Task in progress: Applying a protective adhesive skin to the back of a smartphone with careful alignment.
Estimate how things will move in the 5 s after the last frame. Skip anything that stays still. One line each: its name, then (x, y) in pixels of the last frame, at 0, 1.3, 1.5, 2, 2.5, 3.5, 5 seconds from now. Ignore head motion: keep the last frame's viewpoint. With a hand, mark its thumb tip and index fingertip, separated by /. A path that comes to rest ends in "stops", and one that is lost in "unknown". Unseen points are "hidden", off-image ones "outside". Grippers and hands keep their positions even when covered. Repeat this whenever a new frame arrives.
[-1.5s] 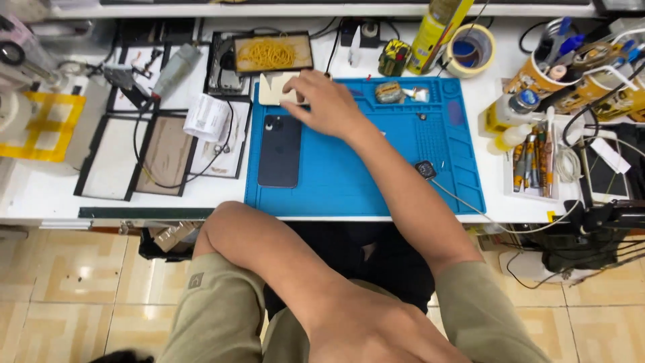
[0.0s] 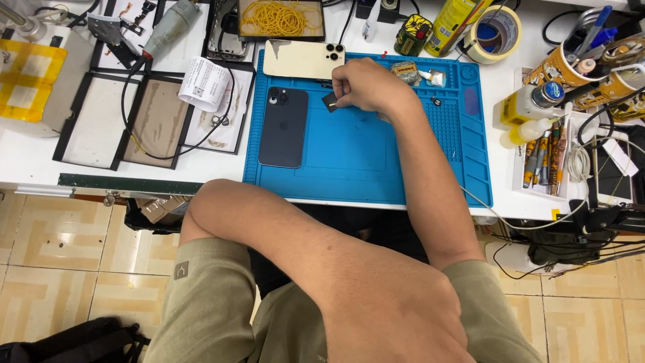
gold smartphone with cracked back: (303, 59) (303, 59) (303, 59) (303, 59) (303, 59) (310, 62) (324, 65)
small black square pad: (331, 102) (334, 107) (334, 108) (320, 90) (319, 91) (317, 101) (317, 101)
left hand: (308, 180)/(321, 180) outside outside outside outside (403, 280)/(441, 230) (306, 9)/outside
right hand: (339, 106)/(340, 97) (337, 110)/(339, 98) (337, 106)/(340, 97) (338, 86)/(339, 85) (328, 106)/(332, 96) (339, 78)/(351, 80) (340, 73)/(348, 48)

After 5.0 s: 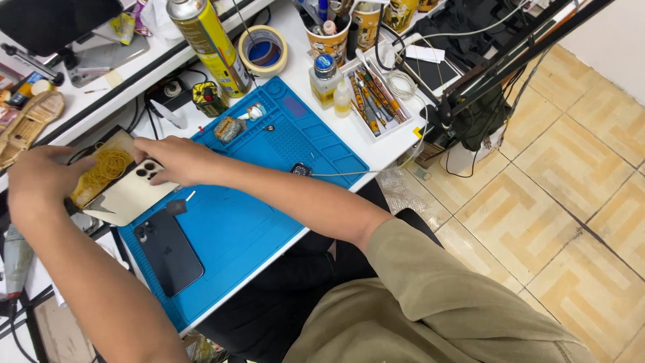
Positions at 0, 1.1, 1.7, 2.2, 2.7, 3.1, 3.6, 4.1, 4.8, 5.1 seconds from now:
gold smartphone with cracked back: (131, 192) (66, 159) (48, 171) (117, 131) (81, 136) (133, 113) (79, 175) (65, 173) (98, 159) (74, 159)
left hand: (91, 158)/(66, 157) outside/(44, 162) (4, 172)/outside (135, 174)/(112, 140) (12, 174)/(36, 150) outside/(37, 166) (15, 183)/(51, 180) (52, 190)/(56, 190) (45, 177)/(58, 172) (49, 181)/(58, 177)
right hand: (153, 184)/(139, 163) (104, 158)/(74, 138) (91, 183)/(73, 176) (124, 116)/(127, 79) (106, 157)/(92, 128) (124, 86)/(117, 82) (91, 174)/(88, 176) (72, 163)/(80, 133) (104, 161)/(103, 162) (89, 185)/(77, 145)

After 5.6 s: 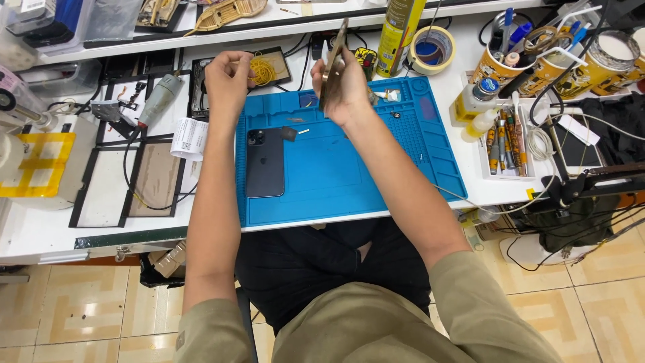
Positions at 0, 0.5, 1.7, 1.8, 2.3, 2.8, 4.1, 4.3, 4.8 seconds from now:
gold smartphone with cracked back: (334, 65) (295, 66) (280, 69) (274, 68) (297, 75) (314, 51) (249, 63) (246, 63) (252, 63)
left hand: (247, 56)/(252, 57) (246, 56)/(251, 57) (241, 40)/(263, 43) (233, 40)/(259, 25) (312, 85)/(270, 43) (268, 54)/(283, 39) (249, 45)/(233, 30) (246, 45)/(234, 31) (254, 46)/(247, 41)
right hand: (339, 47)/(328, 57) (299, 57)/(290, 54) (281, 77)/(279, 63) (282, 76)/(274, 67) (293, 69)/(286, 59) (315, 43)/(318, 19) (287, 68)/(302, 22) (274, 89)/(282, 32) (276, 90)/(288, 33)

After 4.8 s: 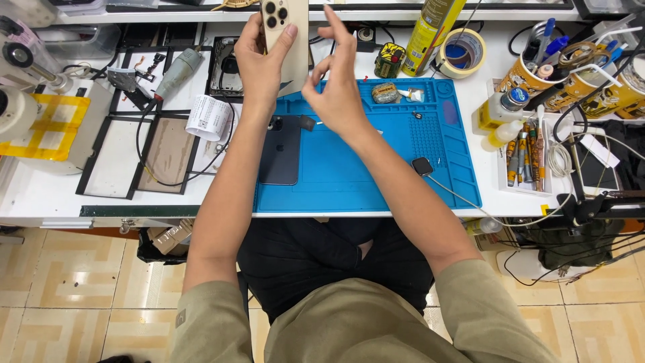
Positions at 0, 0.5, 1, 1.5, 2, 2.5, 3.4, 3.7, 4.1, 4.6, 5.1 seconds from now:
right hand: (306, 75)/(330, 17) (309, 67)/(328, 37) (312, 62)/(329, 75) (299, 79)/(302, 62) (303, 85)/(313, 57) (296, 79)/(307, 61) (315, 60)/(328, 75) (313, 58)/(319, 55) (308, 62)/(302, 49) (311, 72)/(328, 59) (313, 61)/(331, 55)

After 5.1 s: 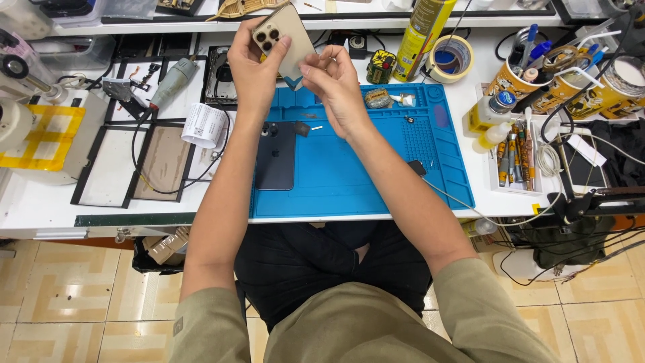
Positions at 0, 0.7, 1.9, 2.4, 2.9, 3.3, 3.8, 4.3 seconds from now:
gold smartphone with cracked back: (287, 45) (282, 45) (326, 42) stops
left hand: (287, 38)/(273, 25) (282, 34)/(270, 21) (296, 50)/(298, 32) (299, 56)/(303, 37) (298, 54)/(301, 36) (298, 55)/(301, 36) (299, 54)/(301, 35) (304, 63)/(305, 35)
right hand: (305, 69)/(322, 62) (304, 66)/(299, 59) (329, 54)/(332, 47) stops

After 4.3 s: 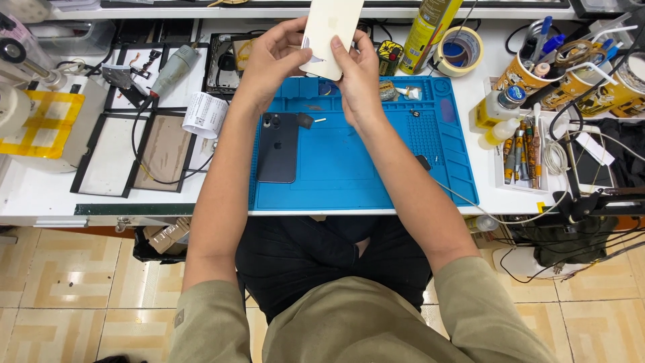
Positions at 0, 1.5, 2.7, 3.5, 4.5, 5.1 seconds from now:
gold smartphone with cracked back: (332, 31) (300, 61) (309, 66) (307, 63) (315, 71) (326, 59)
left hand: (310, 51)/(311, 21) (284, 24)/(286, 10) (294, 29)/(294, 13) (268, 19)/(272, 17) (260, 60)/(250, 60) (300, 124)/(294, 112)
right hand: (334, 40)/(338, 32) (322, 40)/(292, 41) (301, 56)/(305, 17) (328, 38)/(300, 37) (308, 57)/(318, 36) (346, 27)/(362, 19)

